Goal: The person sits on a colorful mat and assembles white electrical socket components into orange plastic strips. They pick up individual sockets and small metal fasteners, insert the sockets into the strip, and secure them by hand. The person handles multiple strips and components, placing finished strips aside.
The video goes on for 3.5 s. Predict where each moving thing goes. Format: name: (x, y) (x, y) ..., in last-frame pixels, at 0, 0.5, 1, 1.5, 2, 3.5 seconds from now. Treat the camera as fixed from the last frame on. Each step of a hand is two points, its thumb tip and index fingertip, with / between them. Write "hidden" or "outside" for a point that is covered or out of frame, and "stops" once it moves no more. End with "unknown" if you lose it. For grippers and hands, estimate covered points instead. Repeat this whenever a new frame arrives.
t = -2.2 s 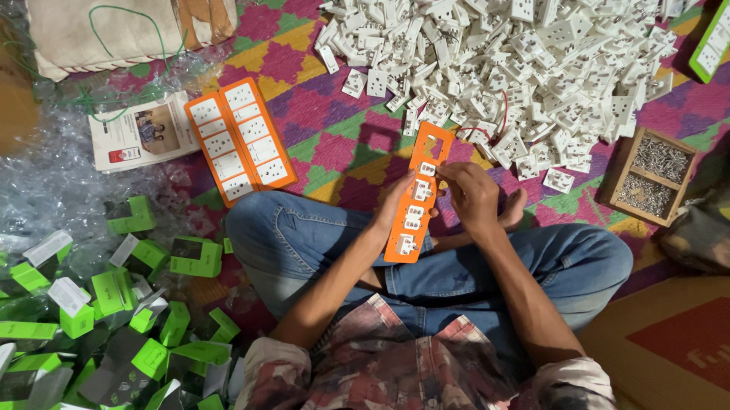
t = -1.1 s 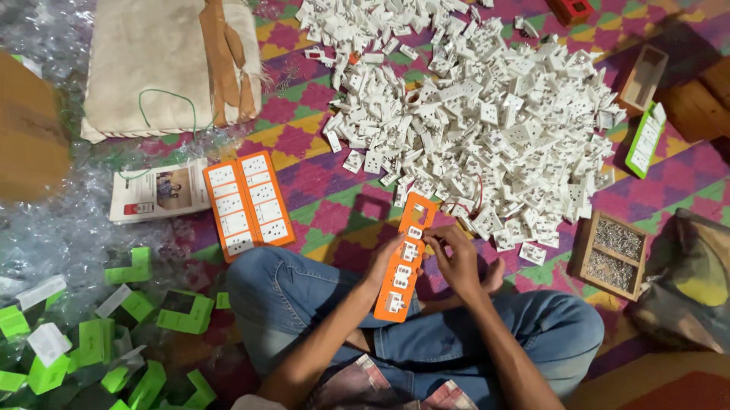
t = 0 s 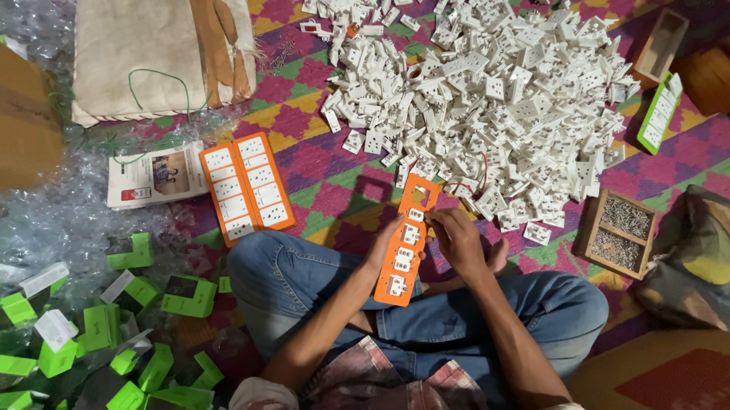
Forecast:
left hand: (398, 216)/(421, 224) (401, 217)/(422, 225) (402, 218)/(425, 228) (401, 220)/(426, 228) (395, 216)/(422, 224) (378, 222)/(412, 228)
right hand: (432, 222)/(430, 213) (429, 220)/(433, 216) (431, 218)/(433, 217) (429, 223)/(433, 219) (430, 222)/(428, 215) (411, 241)/(417, 223)

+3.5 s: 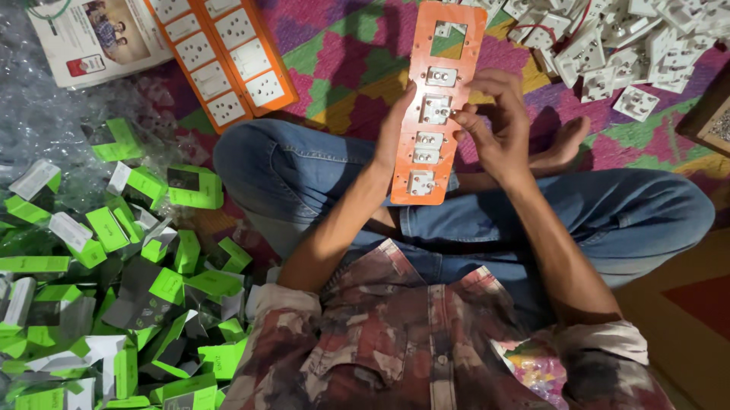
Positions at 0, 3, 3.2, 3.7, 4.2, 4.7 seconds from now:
orange plastic strip with white sockets and one empty slot: (436, 107) (451, 97) (442, 93) (440, 84) stops
left hand: (412, 83)/(460, 91) (430, 99)/(427, 73) (425, 92)/(420, 68) (431, 94)/(416, 63) stops

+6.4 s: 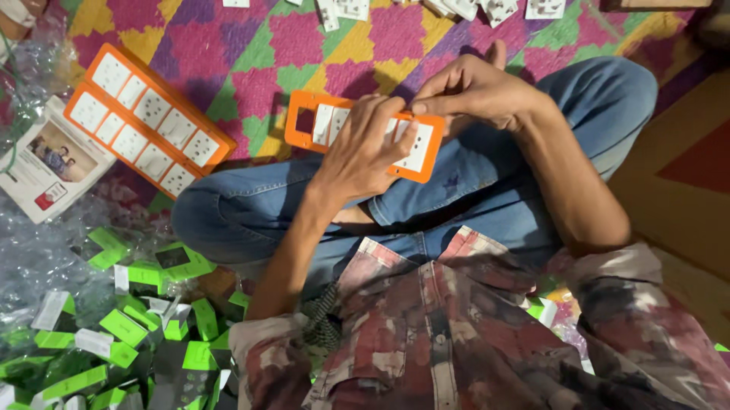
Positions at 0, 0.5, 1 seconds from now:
orange plastic strip with white sockets and one empty slot: (365, 136) (311, 132) (355, 159)
left hand: (404, 151)/(418, 120) (244, 107)/(299, 82) (300, 125)/(355, 108)

